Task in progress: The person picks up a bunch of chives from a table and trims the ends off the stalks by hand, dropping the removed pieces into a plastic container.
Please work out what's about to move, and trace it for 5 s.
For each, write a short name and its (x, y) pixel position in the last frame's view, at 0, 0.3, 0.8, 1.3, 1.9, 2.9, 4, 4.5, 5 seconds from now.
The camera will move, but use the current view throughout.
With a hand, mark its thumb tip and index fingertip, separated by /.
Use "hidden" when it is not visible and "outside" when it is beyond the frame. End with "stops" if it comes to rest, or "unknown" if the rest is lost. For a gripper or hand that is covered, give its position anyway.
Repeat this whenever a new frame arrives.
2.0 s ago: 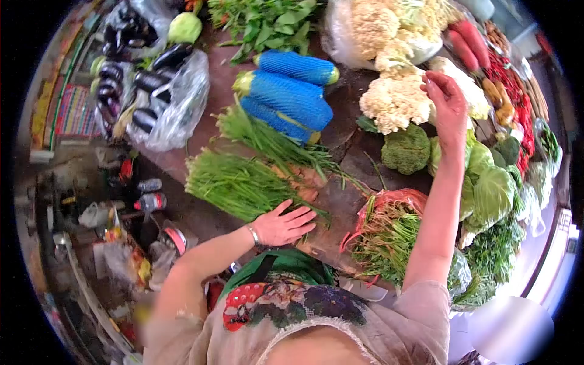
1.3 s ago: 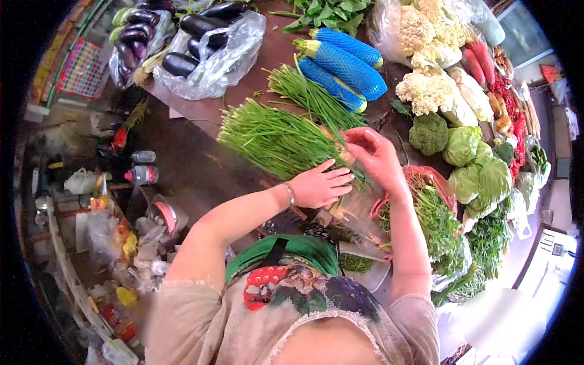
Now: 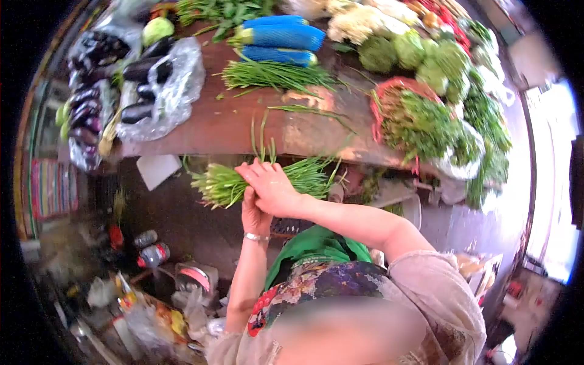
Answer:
large bunch of green chives: (260, 182) (260, 203) (347, 220) (400, 231) (417, 221) (426, 241) (410, 231) (427, 226) (439, 232)
white plastic container with chive trimmings: (399, 206) (399, 206) (399, 206) (399, 206) (399, 206) (399, 206) (409, 218) (433, 225) (433, 223)
left hand: (245, 190)/(248, 168) (227, 233)/(231, 224) (373, 229)/(376, 218) (432, 236)/(429, 223) (451, 231)/(448, 212) (452, 239)/(448, 228) (427, 227)/(424, 220) (440, 230)/(439, 229) (452, 239)/(452, 237)
right hand: (258, 193)/(242, 167) (267, 233)/(260, 191) (365, 252)/(392, 213) (438, 259)/(451, 239) (441, 275)/(443, 268) (456, 260)/(454, 255) (433, 223)/(432, 221) (458, 225)/(457, 222) (456, 245)/(452, 241)

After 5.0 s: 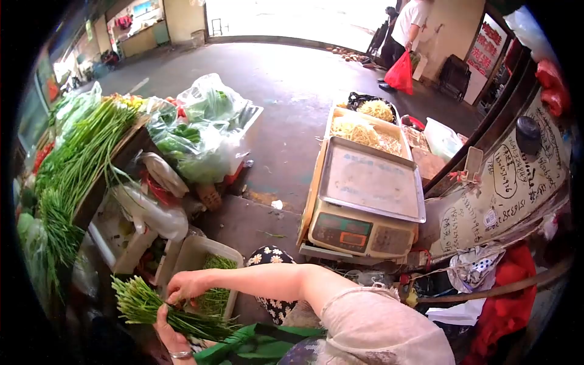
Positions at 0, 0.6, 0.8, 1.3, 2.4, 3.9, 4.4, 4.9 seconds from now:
large bunch of green chives: (169, 313) (157, 289) (163, 300) (153, 299) (166, 296) (164, 297) (167, 302) (164, 303)
left hand: (163, 305)/(166, 300) (157, 283)/(161, 272) (158, 293)/(163, 279) (144, 292)/(151, 275) (164, 289)/(161, 280) (166, 291)/(160, 282) (164, 294)/(165, 284) (161, 296)/(161, 290)
right hand: (171, 302)/(175, 300) (172, 278)/(171, 277) (174, 278)/(175, 276) (177, 264)/(176, 264) (161, 279)/(161, 274) (165, 263)/(165, 262) (164, 271)/(166, 270) (166, 252)/(167, 252)

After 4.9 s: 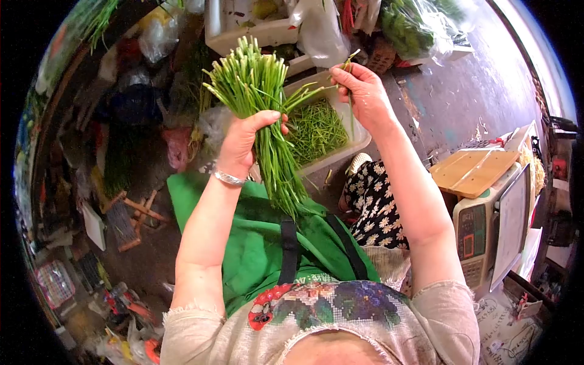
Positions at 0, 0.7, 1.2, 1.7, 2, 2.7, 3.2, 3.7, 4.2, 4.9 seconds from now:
large bunch of green chives: (265, 124) (269, 124) (254, 122) (260, 128) (281, 131) (290, 124) (292, 123) (285, 126) (273, 121) (247, 113)
left hand: (274, 114)/(276, 104) (276, 115)/(282, 104) (254, 113)/(273, 94) (237, 112)/(282, 85) (257, 110)/(287, 101) (303, 124)/(298, 101) (298, 118)/(297, 100) (292, 116)/(296, 96) (284, 112)/(283, 92) (256, 106)/(256, 93)
right hand: (335, 71)/(333, 72) (308, 86)/(301, 84) (339, 70)/(343, 70) (314, 89)/(314, 82) (302, 91)/(293, 95) (294, 106)/(292, 93) (302, 94)/(289, 83) (314, 81)/(297, 79) (307, 91)/(302, 94) (326, 80)/(322, 79)

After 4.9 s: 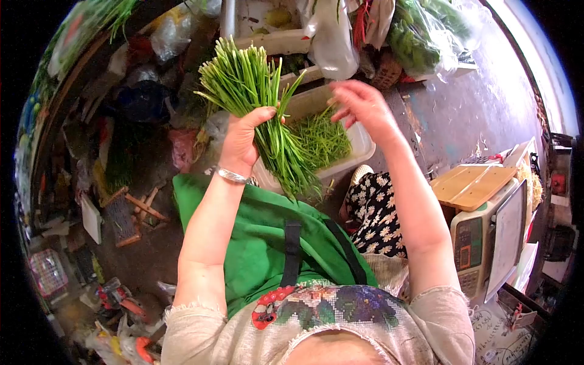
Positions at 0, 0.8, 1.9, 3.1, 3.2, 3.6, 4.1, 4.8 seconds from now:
large bunch of green chives: (262, 119) (273, 115) (268, 121) (269, 122) (270, 123) (273, 121) (264, 121) (277, 124)
small handful of chive stalks: hidden hidden (349, 94) (327, 99) (326, 99) (323, 107) (366, 87) (326, 107)
left hand: (272, 113)/(272, 100) (285, 116)/(280, 93) (278, 116)/(283, 96) (279, 118)/(279, 101) (282, 117)/(281, 99) (285, 119)/(283, 94) (274, 118)/(277, 98) (279, 120)/(293, 105)
right hand: (339, 93)/(334, 91) (323, 65)/(322, 68) (325, 68)/(324, 77) (308, 96)/(312, 87) (306, 95)/(307, 89) (298, 98)/(295, 97) (387, 47)/(380, 47) (302, 92)/(300, 96)

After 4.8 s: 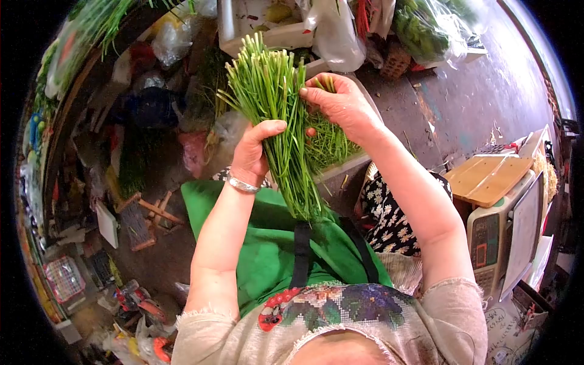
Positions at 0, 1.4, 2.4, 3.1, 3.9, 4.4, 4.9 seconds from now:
large bunch of green chives: (280, 126) (277, 124) (265, 125) (270, 124) stops
small handful of chive stalks: (330, 105) (340, 104) (379, 80) (368, 82) (352, 92) (330, 102) (331, 106)
left hand: (281, 123)/(296, 105) (283, 118)/(281, 100) (272, 114)/(270, 105) (275, 116)/(277, 107) (279, 120)/(281, 110) (291, 119)/(285, 96) (284, 119)/(277, 96)
right hand: (303, 90)/(302, 94) (311, 86)/(316, 86) (368, 40)/(369, 48) (369, 45)/(362, 51) (335, 59)/(332, 71) (300, 91)/(307, 95) (306, 92)/(307, 88)

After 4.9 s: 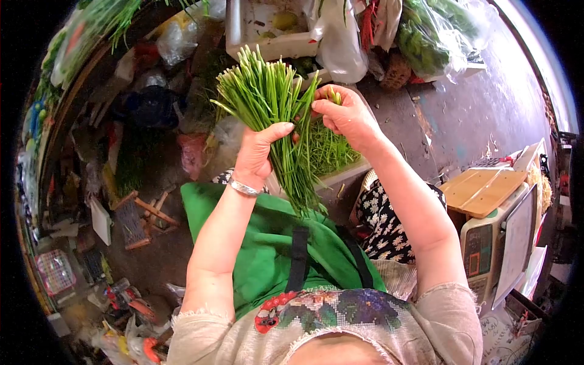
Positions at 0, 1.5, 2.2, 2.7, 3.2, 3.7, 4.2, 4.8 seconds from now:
small handful of chive stalks: (335, 117) (351, 109) (348, 112) (356, 107) (342, 121) (353, 98) (351, 102) (386, 83)
right hand: (312, 102)/(313, 98) (324, 83)/(326, 85) (323, 87)/(321, 89) (330, 82)/(331, 91) (313, 103)/(316, 103) (339, 85)/(341, 81) (328, 97)/(335, 87) (407, 49)/(399, 51)

